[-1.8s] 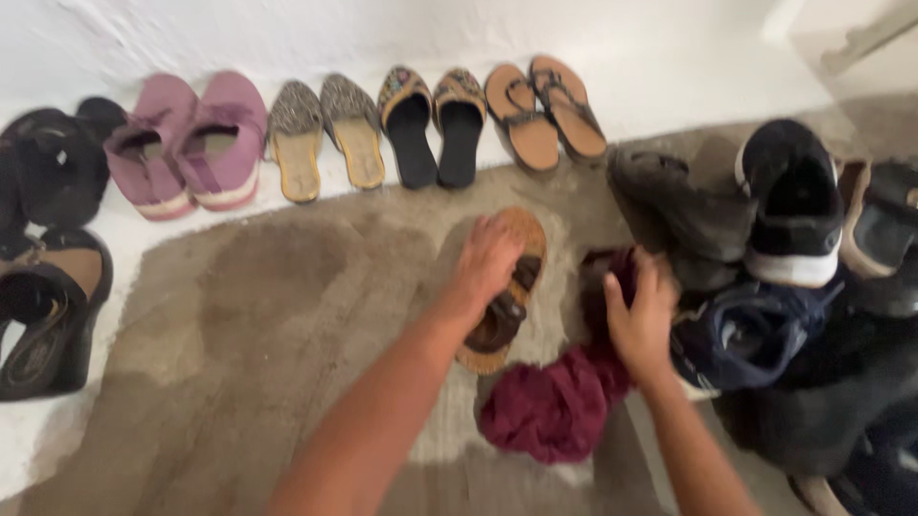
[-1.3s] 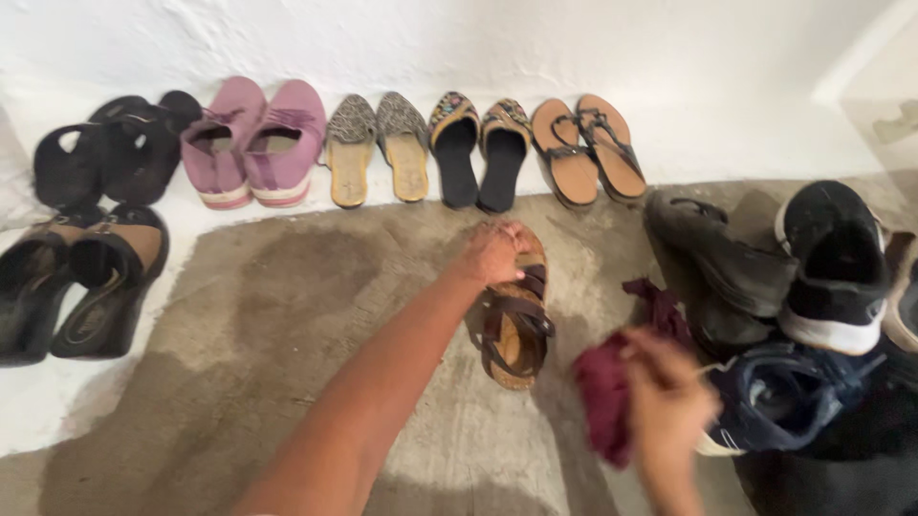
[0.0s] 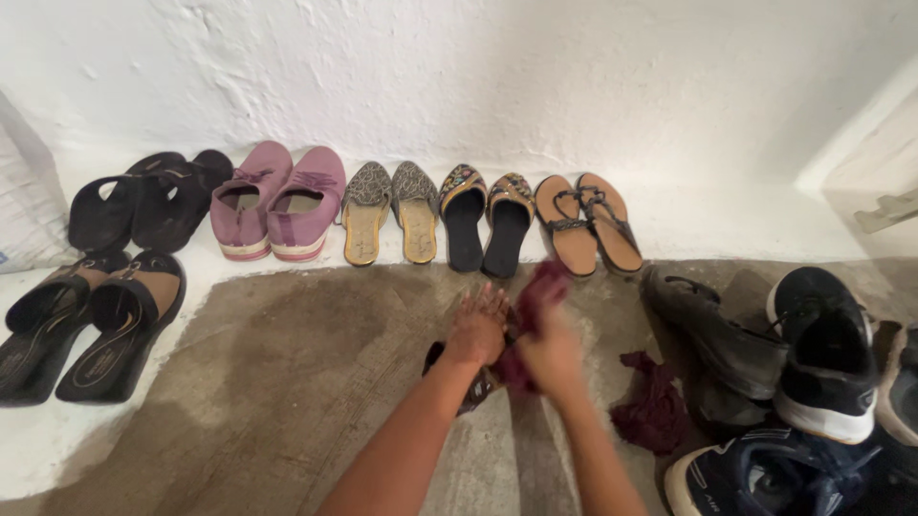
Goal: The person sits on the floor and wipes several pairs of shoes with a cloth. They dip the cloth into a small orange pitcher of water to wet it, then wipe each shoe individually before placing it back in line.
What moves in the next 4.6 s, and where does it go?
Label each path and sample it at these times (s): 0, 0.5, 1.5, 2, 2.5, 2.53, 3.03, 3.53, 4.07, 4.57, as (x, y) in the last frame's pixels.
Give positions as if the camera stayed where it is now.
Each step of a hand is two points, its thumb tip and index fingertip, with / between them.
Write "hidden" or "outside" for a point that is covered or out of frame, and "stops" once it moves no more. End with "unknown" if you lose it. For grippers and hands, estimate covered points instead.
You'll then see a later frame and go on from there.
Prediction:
brown strappy cork-soled sandal: (485, 358) (500, 365) (494, 365) (479, 344) (525, 363) (533, 361) (534, 381) (544, 374) (541, 380) (475, 349)
large maroon cloth: (531, 322) (529, 427) (624, 404) (519, 360) (514, 456) (507, 473) (622, 347) (600, 444) (581, 380) (604, 338)
left hand: (502, 329)/(506, 297) (499, 335)/(512, 305) (530, 348)/(570, 346) (507, 364)/(493, 325) (532, 378)/(548, 371) (535, 382)/(551, 377) (531, 416)/(538, 383) (520, 392)/(537, 384) (524, 389)/(536, 380) (485, 351)/(472, 343)
right hand: (530, 335)/(543, 294) (555, 442)/(536, 413) (646, 410)/(652, 381) (526, 364)/(522, 335) (536, 471)/(529, 440) (539, 476)/(529, 447) (629, 365)/(647, 329) (652, 413)/(640, 393) (580, 360)/(573, 344) (621, 337)/(629, 309)

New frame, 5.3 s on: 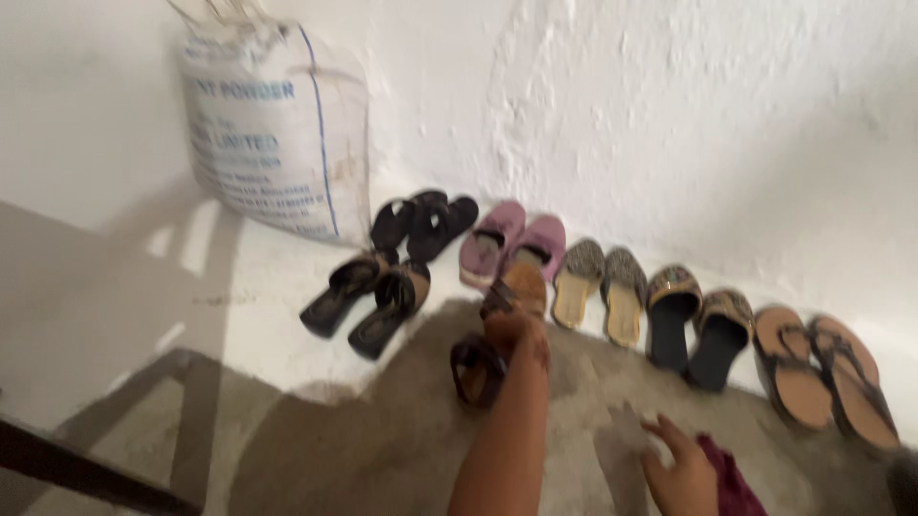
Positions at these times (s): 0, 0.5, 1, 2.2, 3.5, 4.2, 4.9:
brown strappy cork-soled sandal: (498, 333) (482, 348) (475, 359) stops
brown strappy cork-soled sandal: hidden hidden hidden outside (705, 485) (694, 483) (696, 490)
large maroon cloth: (732, 480) outside outside outside (855, 469) (852, 479) (852, 479)
left hand: (522, 304)/(516, 317) (519, 306)/(499, 317) (590, 303)/(550, 292) outside (710, 471)/(696, 422) (713, 462)/(742, 442) (728, 471)/(736, 438)
right hand: (646, 450)/(648, 421) (630, 417)/(631, 384) (717, 429)/(720, 390) outside outside outside/(683, 484) outside/(675, 513)

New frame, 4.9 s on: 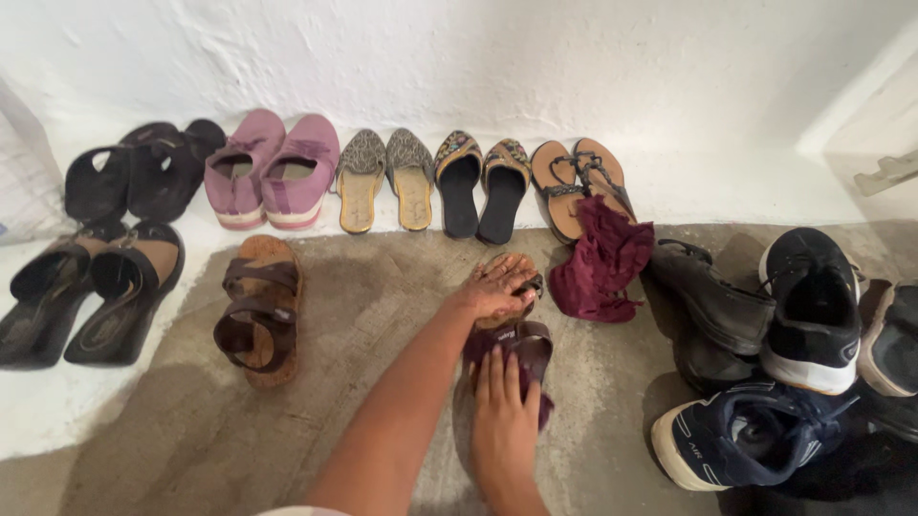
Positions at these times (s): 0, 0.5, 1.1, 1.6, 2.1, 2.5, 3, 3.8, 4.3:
brown strappy cork-soled sandal: (511, 324) (511, 331) (481, 307) (471, 316) (516, 354) (530, 352) (504, 346) (503, 359) (509, 365)
small dark maroon rag: (511, 370) (594, 406) (486, 357) (500, 227) (539, 426) (547, 287) (530, 379) (538, 317) (538, 367)
left hand: (527, 298)/(529, 268) (544, 366)/(553, 331) (469, 315)/(466, 293) (442, 309)/(457, 294) (511, 347)/(527, 328) (534, 368)/(517, 306) (484, 337)/(530, 297) (507, 342)/(519, 322) (509, 342)/(512, 334)
right hand: (483, 398)/(483, 355) (620, 397)/(620, 386) (482, 379)/(498, 351) (499, 227)/(501, 211) (560, 404)/(562, 395) (533, 306)/(537, 282) (534, 378)/(523, 370) (525, 317)/(527, 314) (525, 405)/(532, 386)

